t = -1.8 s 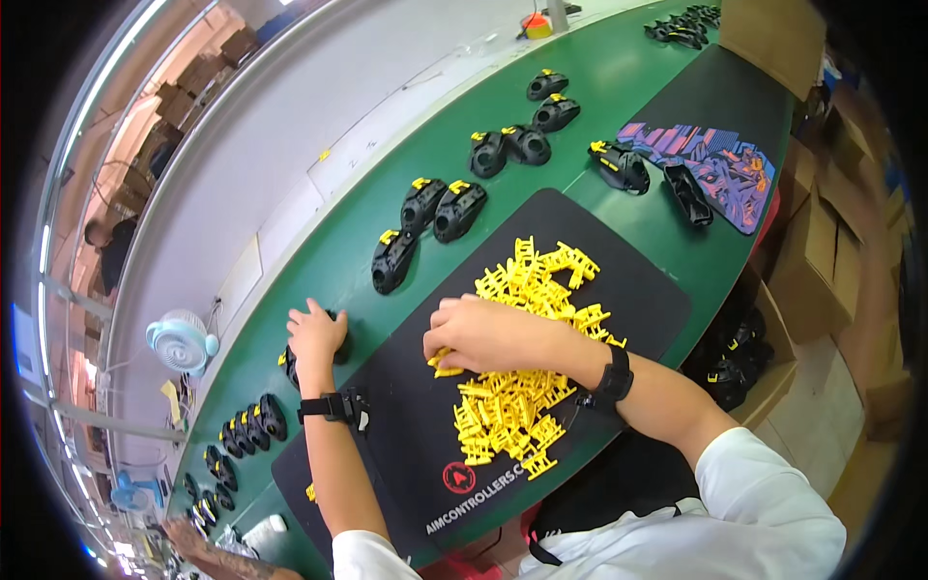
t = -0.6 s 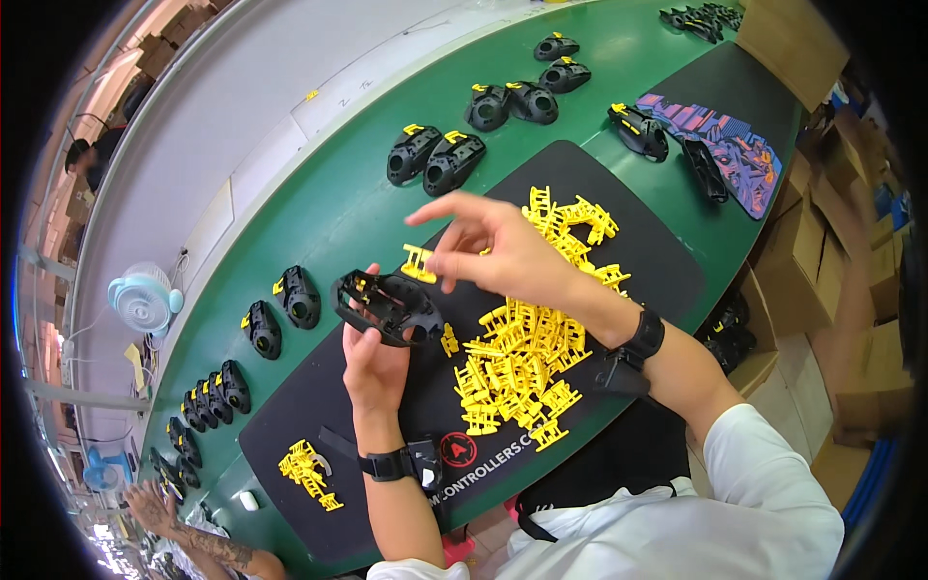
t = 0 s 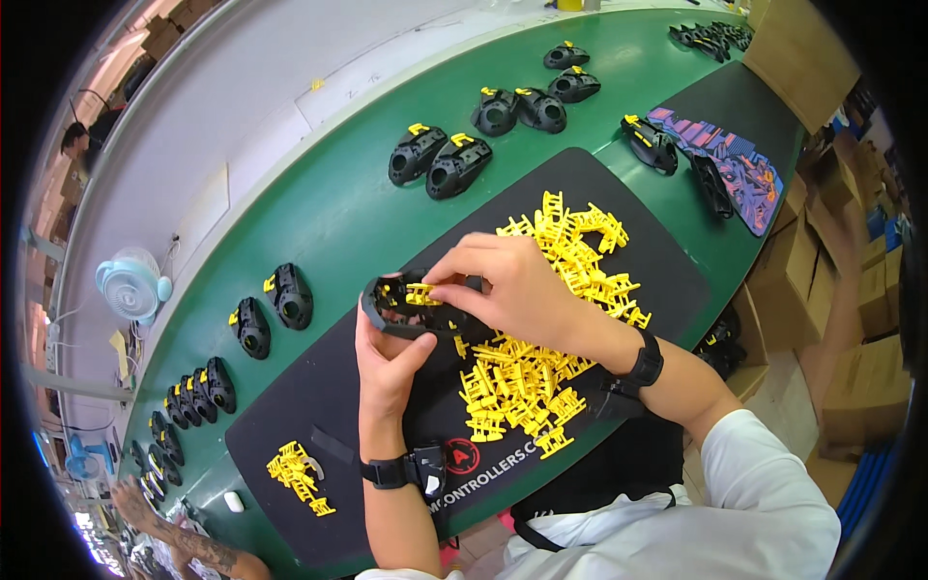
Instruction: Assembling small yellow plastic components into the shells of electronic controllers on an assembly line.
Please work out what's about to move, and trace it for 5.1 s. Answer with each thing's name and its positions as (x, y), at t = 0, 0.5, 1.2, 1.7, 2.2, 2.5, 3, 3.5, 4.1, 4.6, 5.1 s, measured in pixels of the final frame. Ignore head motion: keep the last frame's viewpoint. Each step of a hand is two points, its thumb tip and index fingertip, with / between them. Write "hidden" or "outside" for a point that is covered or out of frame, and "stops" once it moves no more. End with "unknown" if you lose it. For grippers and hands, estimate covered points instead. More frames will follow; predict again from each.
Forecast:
black controller shell: (413, 307) (421, 309) (425, 337) (400, 322) (395, 332) (348, 284) (298, 276) stops
black controller shell: (416, 154) (416, 154) (416, 154) (416, 154) (416, 154) (416, 154) (395, 170) (386, 279) (431, 312) (438, 312) (431, 315)
black controller shell: (458, 167) (458, 167) (458, 167) (458, 167) (458, 167) (458, 167) (458, 167) (449, 152) (431, 174) stops
yellow plastic clip: (422, 294) (426, 290) (439, 313) hidden hidden hidden hidden hidden hidden hidden hidden
yellow plastic clip: hidden hidden hidden hidden hidden hidden (452, 252) (453, 237) (432, 266) (432, 295) (432, 299)
left hand: (433, 336)/(393, 275) (448, 339)/(407, 276) (376, 335)/(411, 288) (340, 312)/(397, 276) (356, 310)/(405, 307) (344, 266)/(338, 264) (399, 168)/(364, 149) (321, 274)/(361, 254) (380, 323)/(386, 273) (426, 336)/(386, 278) (416, 336)/(383, 277)
right hand: (445, 293)/(443, 281) (444, 293)/(436, 280) (437, 340)/(432, 325) (443, 363)/(433, 327) (429, 383)/(432, 348) (435, 296)/(424, 261) (452, 239)/(449, 239) (460, 242)/(467, 224) (448, 269)/(449, 267) (444, 289)/(439, 277) (445, 292)/(435, 282)

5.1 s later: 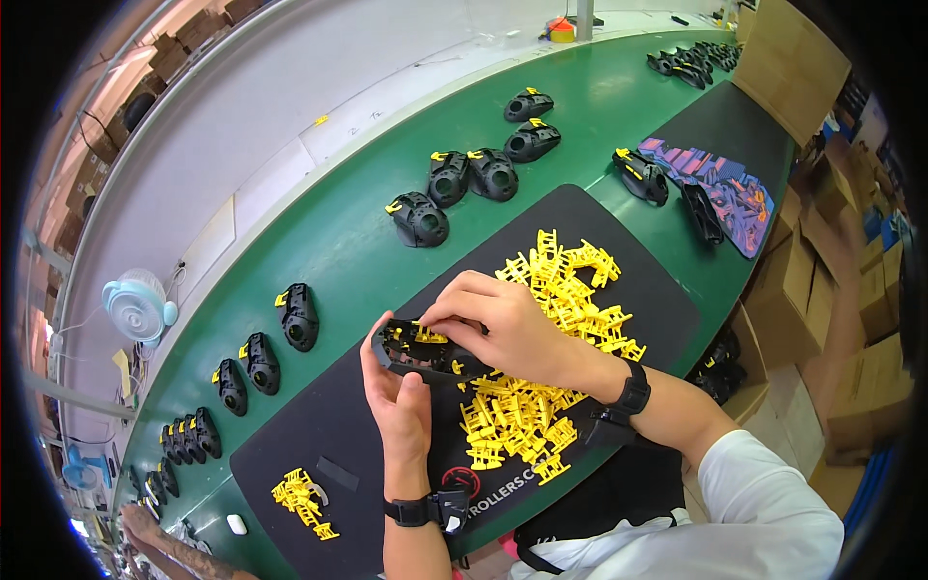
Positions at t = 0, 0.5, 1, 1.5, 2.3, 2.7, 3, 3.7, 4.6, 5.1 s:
black controller shell: (428, 351) (421, 375) (405, 379) (388, 366) (288, 331) stops
black controller shell: (419, 219) (419, 219) (419, 219) (419, 219) (387, 232) (351, 298) (383, 355) (372, 362) (422, 363) (415, 381)
yellow plastic clip: (429, 335) (429, 362) hidden hidden hidden hidden hidden hidden hidden hidden
yellow plastic clip: hidden hidden hidden hidden hidden hidden (428, 376) (429, 337) (421, 351) (436, 368)
left hand: (414, 370)/(383, 314) (368, 364)/(401, 315) (354, 353)/(395, 330) (337, 352)/(380, 329) (406, 231)/(363, 216) (343, 294)/(321, 272) (342, 361)/(344, 320) (355, 393)/(324, 330) (428, 390)/(368, 325) (373, 385)/(395, 321)
right hand: (441, 328)/(431, 319) (436, 370)/(437, 359) (440, 414)/(428, 384) (432, 411)/(418, 383) (459, 387)/(445, 385) (451, 405)/(436, 403) (443, 370)/(440, 365) (435, 334)/(429, 323) (432, 346)/(428, 332) (431, 397)/(426, 382)

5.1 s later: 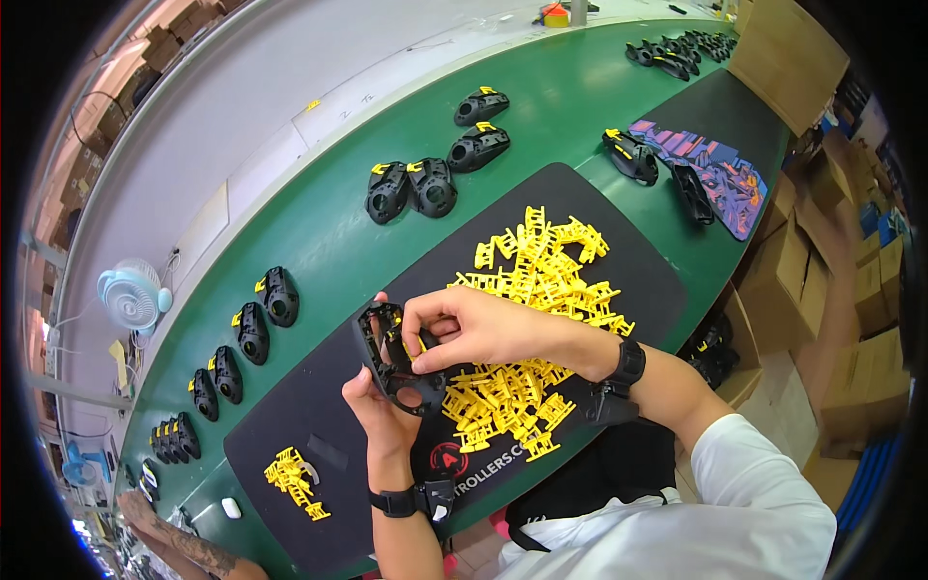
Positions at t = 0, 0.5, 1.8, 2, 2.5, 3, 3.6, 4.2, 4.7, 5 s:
black controller shell: (397, 358) (389, 368) (309, 289) stops
black controller shell: (387, 191) (387, 191) (393, 256) (403, 292) (410, 308) (414, 324) (399, 309) (408, 310) (410, 309) (412, 316)
yellow plastic clip: hidden hidden (430, 267) (419, 283) (420, 300) (421, 316) (413, 304) (424, 289) stops
left hand: (357, 363)/(380, 299) (351, 350)/(398, 338) (380, 283)/(370, 232) (433, 332)/(374, 258) (433, 337)/(373, 266) (377, 313)/(394, 262) (389, 311)/(348, 266) (395, 318)/(359, 261) (426, 329)/(358, 272) (427, 333)/(356, 278)
right hand: (416, 374)/(410, 360) (433, 412)/(417, 381) (437, 258)/(433, 248) (424, 274)/(421, 259) (427, 291)/(428, 281) (425, 328)/(416, 299) (428, 301)/(420, 284) (427, 278)/(424, 270) (428, 285)/(433, 275) (429, 289)/(431, 281)

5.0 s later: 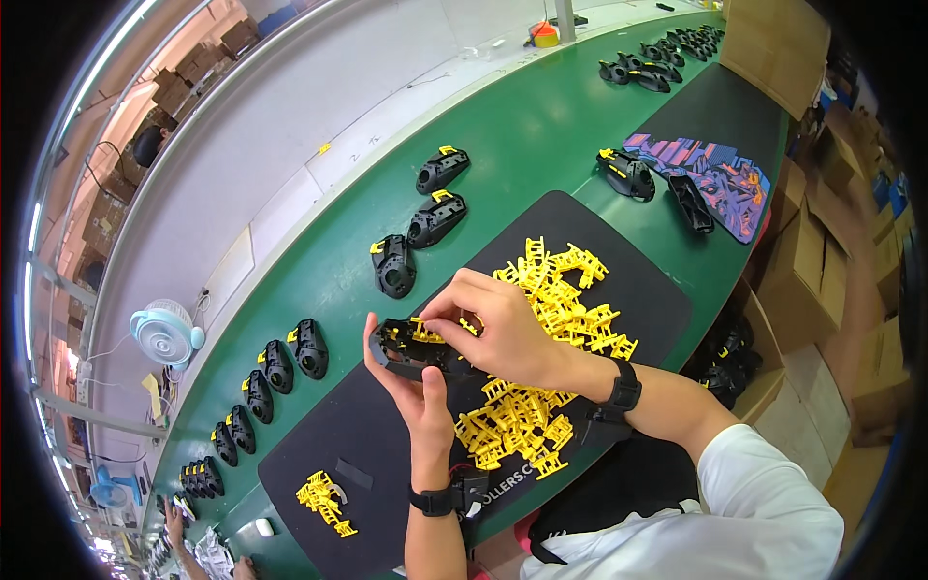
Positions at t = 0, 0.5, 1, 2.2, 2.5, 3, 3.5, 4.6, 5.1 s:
black controller shell: (420, 352) (426, 360) (407, 363) (334, 330) stops
black controller shell: (394, 265) (394, 265) (394, 265) (362, 278) (427, 336) (432, 347) (428, 356) (408, 372) (328, 303)
yellow plastic clip: hidden hidden hidden (438, 297) (429, 321) (434, 334) (430, 344) hidden hidden
left hand: (432, 367)/(370, 321) (415, 372)/(374, 316) (356, 357)/(397, 306) (375, 285)/(329, 269) (438, 364)/(394, 316) (447, 373)/(392, 328) (447, 377)/(392, 328) (358, 367)/(393, 350) (347, 303)/(312, 282)
right hand: (434, 327)/(435, 321) (434, 340)/(433, 328) (428, 376)/(421, 346) (447, 291)/(447, 282) (441, 318)/(434, 303) (442, 328)/(435, 314) (433, 338)/(431, 328) (435, 414)/(431, 383) (474, 328)/(466, 320)

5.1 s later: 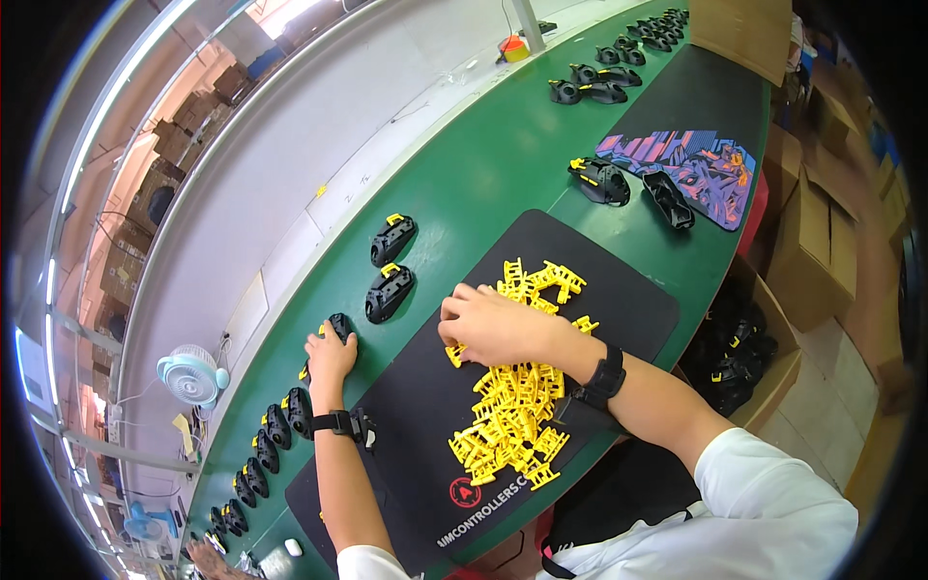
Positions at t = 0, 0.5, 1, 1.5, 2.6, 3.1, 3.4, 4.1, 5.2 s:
black controller shell: (389, 293) (379, 292) (414, 381) (409, 389) (400, 404) (397, 415) (378, 339) hidden (339, 334)
black controller shell: (392, 239) (392, 239) (392, 239) (392, 239) (392, 239) (392, 239) (392, 239) (397, 253) (410, 367)
yellow plastic clip: (454, 354) (432, 311) (416, 364) (419, 376) (416, 404) hidden hidden hidden hidden
yellow plastic clip: hidden hidden hidden hidden hidden hidden hidden (433, 293) (421, 359)
left hand: (356, 334)/(322, 317) (369, 308)/(370, 282) (435, 400)/(406, 364) (436, 402)/(388, 360) (367, 406)/(400, 378) (369, 409)/(406, 401) (384, 337)/(355, 317) (373, 285)/(358, 257) (425, 385)/(383, 343)
right hand: (467, 349)/(459, 342) (434, 309)/(430, 301) (419, 360)/(416, 350) (421, 370)/(418, 360) (437, 426)/(420, 402) (431, 448)/(424, 423) (486, 313)/(465, 303) (440, 287)/(439, 276) (425, 350)/(417, 341)

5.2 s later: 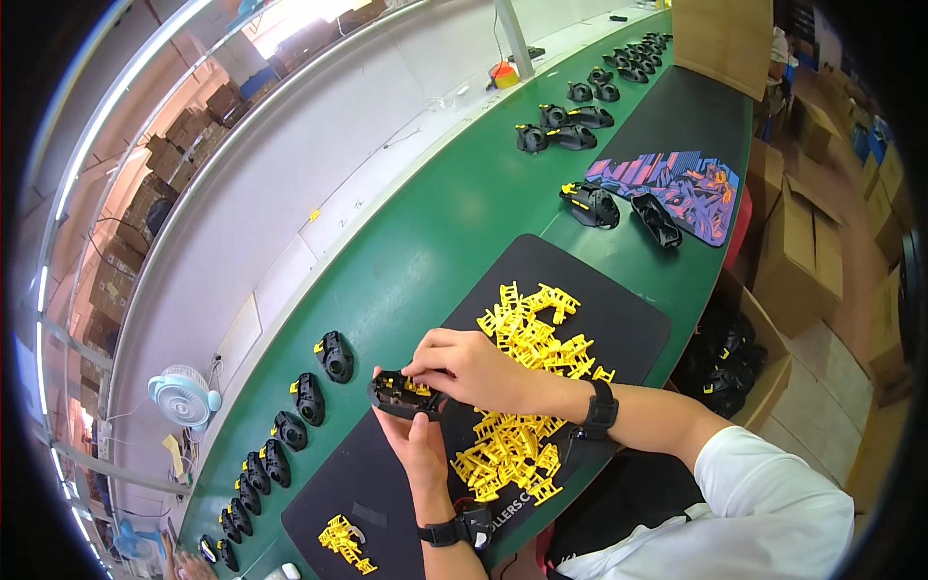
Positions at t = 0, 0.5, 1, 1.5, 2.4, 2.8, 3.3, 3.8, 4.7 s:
black controller shell: (407, 394) (409, 390) (419, 405) (401, 422) (345, 359) stops
black controller shell: (531, 139) (531, 139) (531, 139) (531, 139) (531, 139) (517, 140) (484, 256) (456, 336) (426, 377)
yellow plastic clip: hidden hidden hidden hidden (510, 216) (512, 222) (458, 280) (445, 335) hidden
left hand: (422, 412)/(376, 370) (415, 407)/(380, 366) (381, 418)/(399, 367) (365, 416)/(397, 400) (445, 206)/(420, 201) (502, 155)/(487, 141) (402, 296)/(423, 273) (473, 365)/(394, 327) (365, 384)/(402, 350)
right hand: (420, 377)/(412, 368) (421, 379)/(407, 371) (427, 406)/(426, 392) (438, 454)/(425, 428) (503, 219)/(502, 211) (518, 222)/(513, 208) (465, 275)/(455, 267) (449, 332)/(446, 323) (459, 407)/(449, 379)

